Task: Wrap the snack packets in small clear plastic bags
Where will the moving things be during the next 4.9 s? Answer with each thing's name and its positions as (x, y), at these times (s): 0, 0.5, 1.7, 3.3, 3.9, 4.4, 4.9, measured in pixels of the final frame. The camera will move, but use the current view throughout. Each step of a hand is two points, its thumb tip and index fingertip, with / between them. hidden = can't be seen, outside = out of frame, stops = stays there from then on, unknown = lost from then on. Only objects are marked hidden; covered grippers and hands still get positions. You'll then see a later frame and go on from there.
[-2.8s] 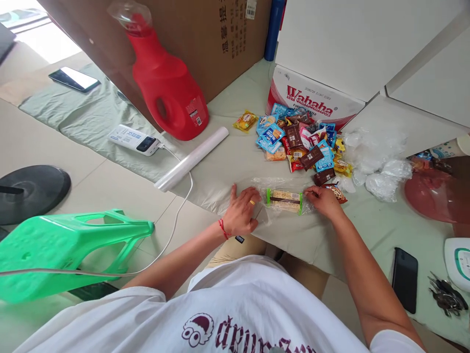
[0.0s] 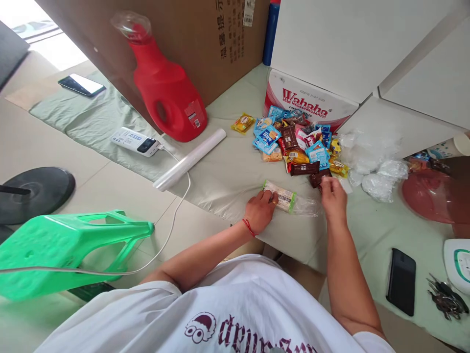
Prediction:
green-edged cracker packet: (281, 196) (281, 197) (284, 198) (407, 213) (407, 213) (407, 213) (408, 204)
clear plastic wrap: (292, 201) (284, 198) (284, 199) (407, 213) (407, 213) (407, 213) (408, 204)
translucent red plastic bowl: (431, 194) (431, 194) (431, 194) (441, 190) (449, 162) (455, 141) (454, 144)
left hand: (272, 203)/(276, 195) (273, 204)/(278, 197) (291, 227)/(298, 226) (248, 201)/(253, 200) (248, 201)/(253, 199) (249, 201)/(256, 198) (249, 202)/(257, 197)
right hand: (325, 181)/(319, 182) (294, 198)/(294, 199) (304, 215)/(289, 210) (428, 213)/(456, 207) unknown

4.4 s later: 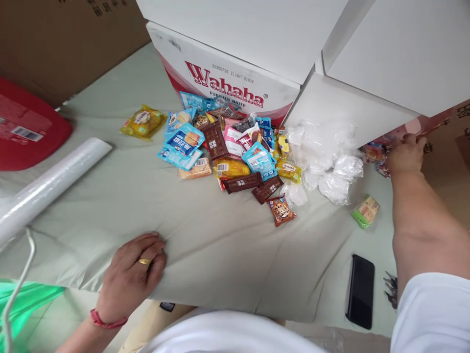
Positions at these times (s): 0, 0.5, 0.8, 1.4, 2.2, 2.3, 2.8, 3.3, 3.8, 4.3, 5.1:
green-edged cracker packet: (366, 211) (366, 199) (366, 192) (372, 186) (380, 177) stops
clear plastic wrap: (366, 211) (366, 199) (366, 192) (372, 186) (380, 177) stops
clear plastic wrap: hidden hidden hidden hidden (265, 200) (248, 201) (243, 205) (241, 200) (251, 191) (241, 206) (249, 207)
left hand: (160, 253)/(170, 247) (160, 254)/(172, 244) (160, 254)/(170, 247) (154, 253)/(161, 248) (232, 208)/(245, 198) (232, 203)/(241, 199) (239, 207)/(237, 205) (217, 192)/(214, 189) (229, 196)/(219, 189) (231, 210)/(228, 206) (227, 206)/(220, 205)

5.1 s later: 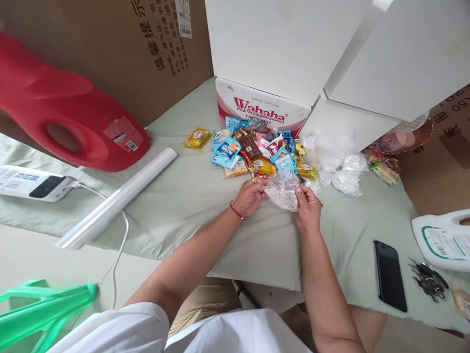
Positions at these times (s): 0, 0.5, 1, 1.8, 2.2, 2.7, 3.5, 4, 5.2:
clear plastic wrap: (282, 190) (279, 194) (280, 191) (278, 202) (286, 203) (295, 197) (288, 199) (287, 202) (285, 226)
left hand: (268, 188)/(260, 189) (283, 203)/(281, 189) (268, 184)/(265, 184) (278, 196)/(273, 183) (274, 188)/(267, 189) (284, 201)/(277, 187) (265, 191)/(263, 189) (266, 190)/(262, 188) (250, 175)/(256, 180)
right hand: (297, 188)/(295, 189) (289, 192)/(287, 193) (299, 187)/(299, 189) (291, 194)/(292, 192) (313, 200)/(316, 199) (316, 196)/(321, 200) (329, 207)/(332, 203) (309, 204)/(308, 200) (310, 230)/(314, 223)

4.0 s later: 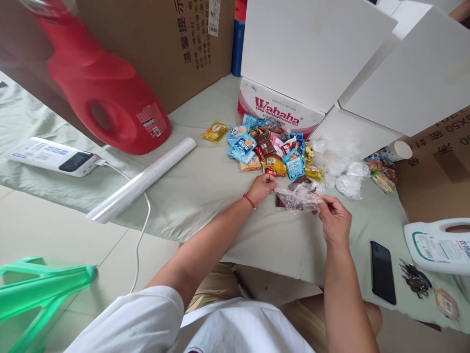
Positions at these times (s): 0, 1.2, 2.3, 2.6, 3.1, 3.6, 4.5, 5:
clear plastic wrap: (297, 198) (293, 220) (293, 235) (285, 250) (275, 220) (267, 210) (270, 227) (272, 217)
left hand: (278, 186)/(275, 184) (265, 171)/(269, 176) (268, 220)/(263, 215) (295, 238)/(291, 206) (252, 189)/(250, 195) (253, 185)/(249, 190) (258, 185)/(259, 178) (253, 199)/(256, 194)
right hand: (319, 201)/(317, 198) (317, 225)/(318, 220) (316, 226)/(313, 228) (309, 220)/(304, 220) (305, 215)/(304, 220) (282, 224)/(289, 212) (254, 247)/(238, 233) (319, 241)/(318, 232)

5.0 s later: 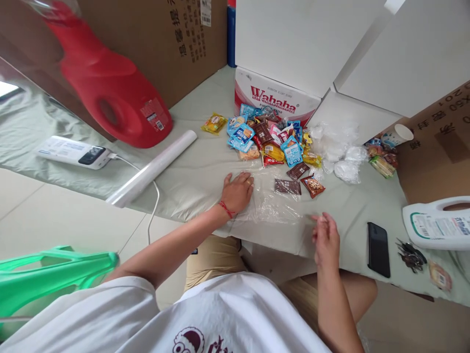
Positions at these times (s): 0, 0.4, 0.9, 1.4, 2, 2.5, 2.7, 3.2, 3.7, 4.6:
clear plastic wrap: (270, 201) (261, 206) (263, 204) (260, 206) (260, 204) (261, 203) (262, 205) (255, 205) (240, 201) (241, 202)
left hand: (252, 185)/(255, 180) (254, 186)/(256, 177) (256, 188)/(257, 176) (256, 189)/(257, 176) (253, 184)/(251, 172) (251, 192)/(251, 178) (252, 193)/(252, 178) (250, 184)/(252, 172) (239, 179)/(241, 172) (228, 218)/(227, 226)
right hand: (314, 219)/(314, 211) (287, 220)/(289, 212) (297, 225)/(295, 212) (283, 217)/(278, 211) (294, 214)/(303, 205) (307, 221)/(307, 221) (297, 184)/(298, 188) (274, 191)/(270, 189) (269, 230)/(261, 225) (274, 210)/(266, 200)

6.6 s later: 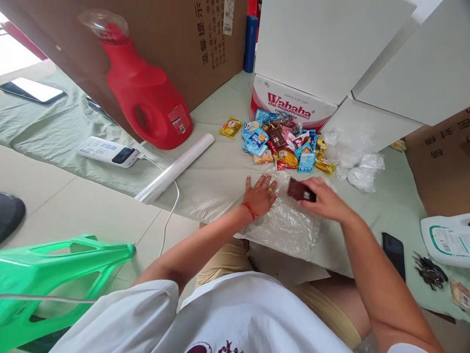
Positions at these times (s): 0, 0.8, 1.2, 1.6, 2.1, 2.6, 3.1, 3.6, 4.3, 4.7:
clear plastic wrap: (283, 216) (283, 216) (283, 216) (285, 209) (288, 194) (284, 187) (285, 195) (284, 204) (291, 200) (290, 203)
dark brown snack packet: (301, 191) (286, 197) (283, 200) (282, 201) (282, 201) (286, 203) (284, 202) (278, 203) (276, 195) (273, 195)
left hand: (277, 193)/(277, 181) (265, 194)/(267, 181) (260, 193)/(263, 181) (241, 234)/(246, 235) (255, 181)/(255, 181) (278, 205)/(285, 199) (275, 208)/(285, 203) unknown
right hand: (300, 200)/(299, 187) (285, 206)/(285, 190) (294, 213)/(294, 199) (298, 252)/(295, 252) (308, 191)/(307, 194) (287, 176)/(286, 167) (292, 197)/(282, 195) (286, 212)/(270, 208) (290, 216)/(278, 210) (295, 198)/(298, 195)

